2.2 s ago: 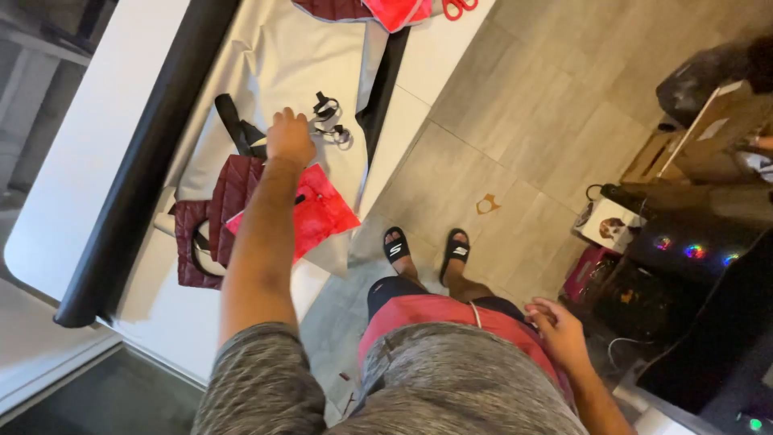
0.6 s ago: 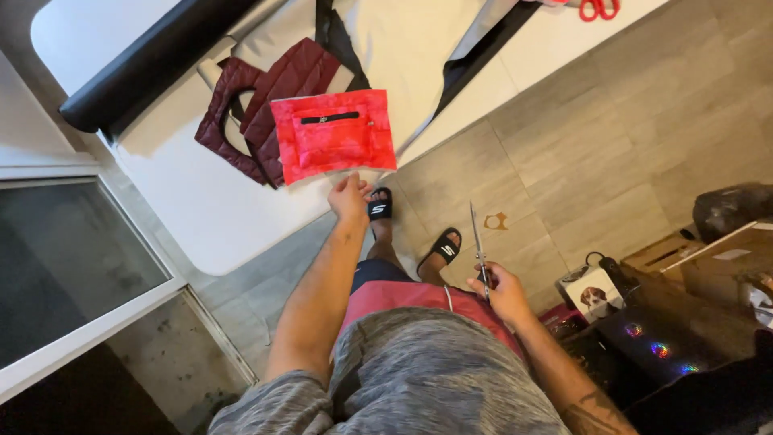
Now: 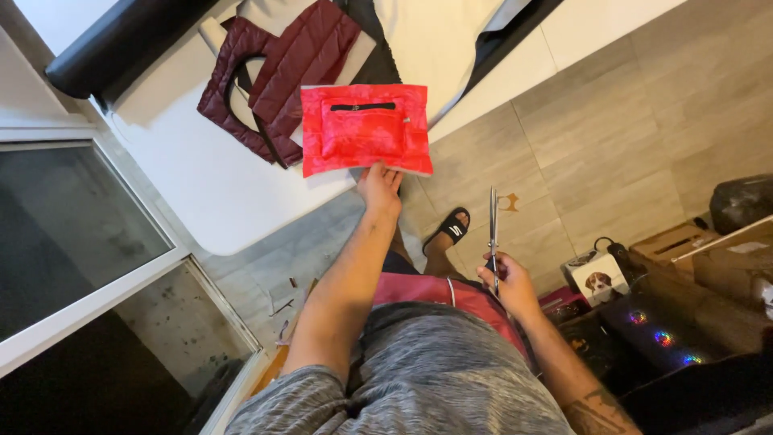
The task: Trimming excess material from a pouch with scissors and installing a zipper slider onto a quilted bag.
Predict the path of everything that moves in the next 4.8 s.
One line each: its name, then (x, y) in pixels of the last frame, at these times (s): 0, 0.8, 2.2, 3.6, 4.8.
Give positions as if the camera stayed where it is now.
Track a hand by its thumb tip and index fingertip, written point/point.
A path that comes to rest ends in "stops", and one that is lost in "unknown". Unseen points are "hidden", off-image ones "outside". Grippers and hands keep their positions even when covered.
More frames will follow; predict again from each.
large metal scissors with black handles: (494, 242) (453, 228) (440, 198) (445, 196) (453, 189)
red zippered pouch: (365, 129) (377, 136) (379, 139) (390, 146) (398, 155)
left hand: (383, 155)/(377, 156) (425, 169)/(414, 169) (434, 181)/(418, 176) (437, 194)/(424, 190) (435, 197)/(423, 195)
right hand: (479, 269)/(485, 258) (444, 254)/(442, 249) (425, 231)/(427, 232) (427, 222)/(428, 223) (435, 219)/(435, 224)

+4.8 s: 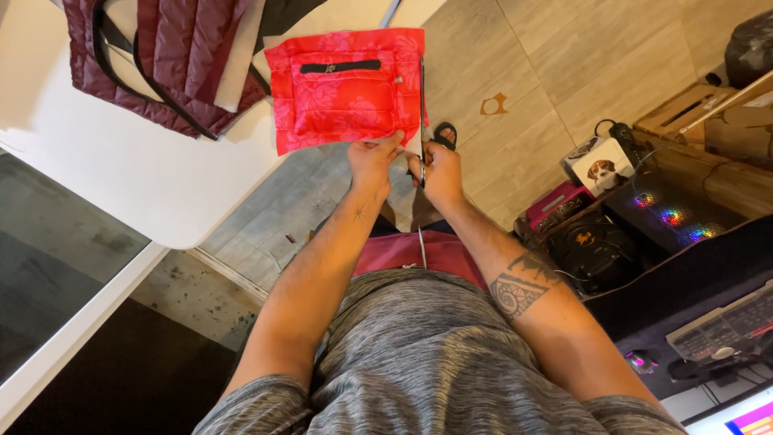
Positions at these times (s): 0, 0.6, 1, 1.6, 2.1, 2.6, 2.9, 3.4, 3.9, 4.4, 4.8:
large metal scissors with black handles: (423, 121) (426, 108) (422, 94) (498, 136) (481, 141) (458, 91) (454, 101) outside outside stops
red zippered pouch: (347, 89) (350, 95) (347, 97) (340, 79) (352, 84) (358, 86) (324, 93) (163, 117) (236, 65) (496, 117) (536, 242)
left hand: (407, 130)/(392, 129) (405, 140)/(392, 134) (402, 144)/(389, 142) (406, 118)/(377, 105) (419, 129)/(394, 115) (330, 117)/(334, 118) (282, 124)/(282, 122) (131, 159)/(134, 162) (176, 96)/(165, 74) outside (543, 124)/(544, 127)
right hand: (411, 158)/(412, 163) (412, 145)/(415, 146) (413, 130)/(413, 131) (472, 159)/(475, 157) (453, 168)/(461, 159) (427, 131)/(440, 116) (423, 142)/(435, 125) outside (393, 41)/(348, 59) (588, 130)/(588, 117) (580, 280)/(576, 278)

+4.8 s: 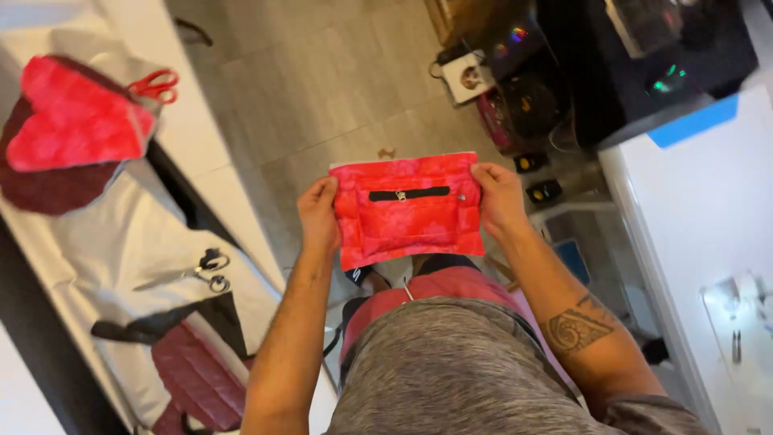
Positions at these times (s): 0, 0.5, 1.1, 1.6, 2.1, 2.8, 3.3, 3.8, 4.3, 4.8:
red zippered pouch: (407, 209) (628, 228) (716, 219) (682, 212) stops
maroon quilted panel with white edge: (199, 369) (199, 369) (199, 369) (199, 369) (199, 369) (214, 336) (107, 370) (312, 283) (287, 285) (234, 289)
maroon quilted flap with round logo: hidden hidden hidden hidden hidden hidden (212, 399) (212, 399) (230, 381) (222, 400)
left hand: (333, 180)/(336, 179) (606, 184)/(597, 168) (458, 212)/(448, 209) (406, 294)/(403, 285) (302, 299)/(286, 294) (222, 364)/(215, 378) (121, 388)/(101, 407) (293, 325)/(267, 314) (234, 378)/(204, 392) (228, 404)/(209, 419)
right hand: (473, 168)/(472, 171) (682, 235)/(675, 236) (672, 235)/(703, 237) (541, 276)/(537, 272) (483, 240)/(482, 234) (414, 252)/(411, 244) (399, 255)/(396, 246) (323, 277)/(318, 261) (278, 291)/(273, 281) (276, 293)/(284, 273)

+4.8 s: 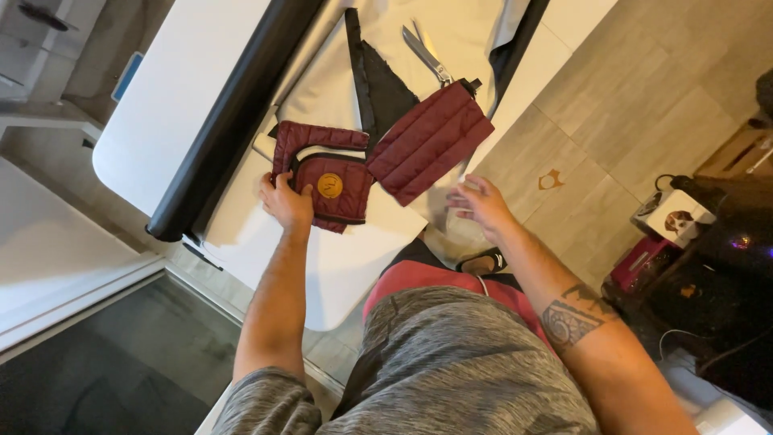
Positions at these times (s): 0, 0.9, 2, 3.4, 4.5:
U-shaped maroon quilted piece with zipper: (285, 151) (285, 151) (279, 160) outside outside
maroon quilted flap with round logo: (332, 187) (334, 181) (328, 186) outside outside
silver fabric sheet: (417, 30) (354, 52) (380, 69) (380, 69) hidden
left hand: (310, 187)/(291, 178) (275, 29)/(274, 22) (301, 183)/(284, 177) (754, 388)/(766, 395) outside
right hand: (457, 183)/(467, 176) (528, 281)/(524, 282) (513, 264)/(511, 261) (576, 343)/(579, 335) outside

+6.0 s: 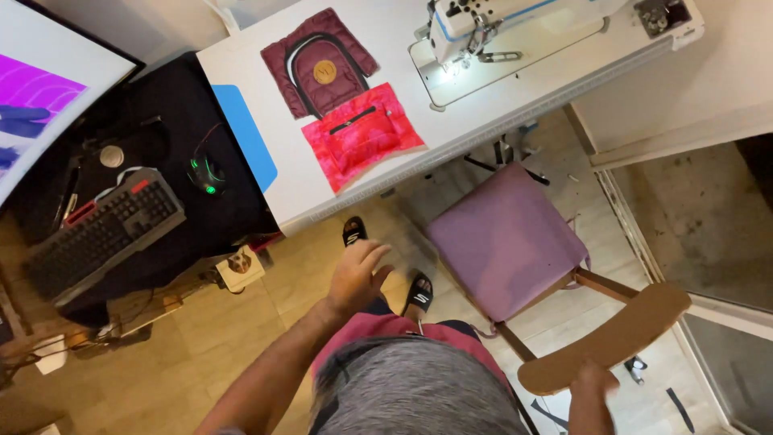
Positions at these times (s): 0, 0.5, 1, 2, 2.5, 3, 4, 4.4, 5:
U-shaped maroon quilted piece with zipper: (296, 42) (296, 42) (296, 42) (296, 42) (296, 42) (303, 48) (302, 45) (294, 41) (275, 142)
wooden chair with purple seat: (507, 245) (525, 275) (532, 263) hidden hidden hidden hidden hidden hidden
small metal zipper slider: hidden hidden hidden hidden hidden (526, 147) hidden hidden (393, 136)
right hand: (617, 389)/(612, 377) (605, 355)/(637, 356) (560, 291)/(574, 283) (636, 43)/(638, 38) (618, 66)/(617, 59) (527, 143)/(531, 142) (487, 128)/(488, 141) (473, 119)/(470, 127) (403, 132)/(394, 136)

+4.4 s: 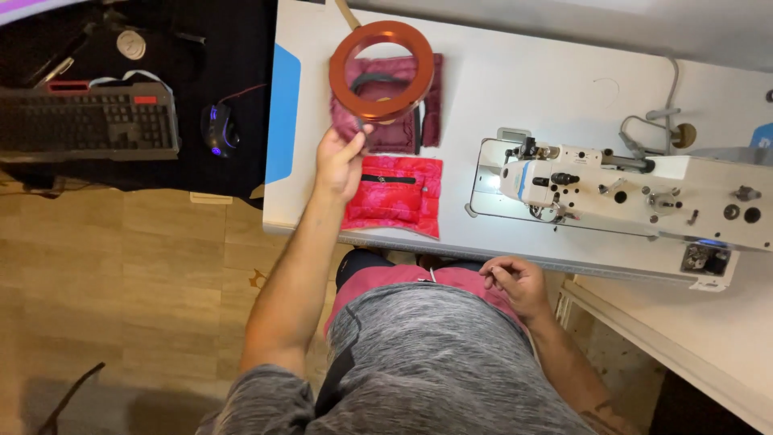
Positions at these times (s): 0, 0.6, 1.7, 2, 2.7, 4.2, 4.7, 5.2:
U-shaped maroon quilted piece with zipper: (380, 69) (295, 195) (304, 215) (306, 223) (301, 225) (302, 232) stops
left hand: (367, 134)/(355, 119) (369, 223)/(350, 225) (394, 237)/(375, 229) (399, 242)/(380, 235) (400, 240)/(379, 233) (411, 242)/(389, 238) (413, 244)/(391, 241) (421, 246)/(398, 243)
right hand: (492, 264)/(484, 267) (425, 237)/(414, 233) (420, 243)/(420, 225) (418, 250)/(414, 238) (412, 254)/(420, 241) (410, 242)/(416, 234) (405, 243)/(411, 238) (410, 243)/(414, 244)

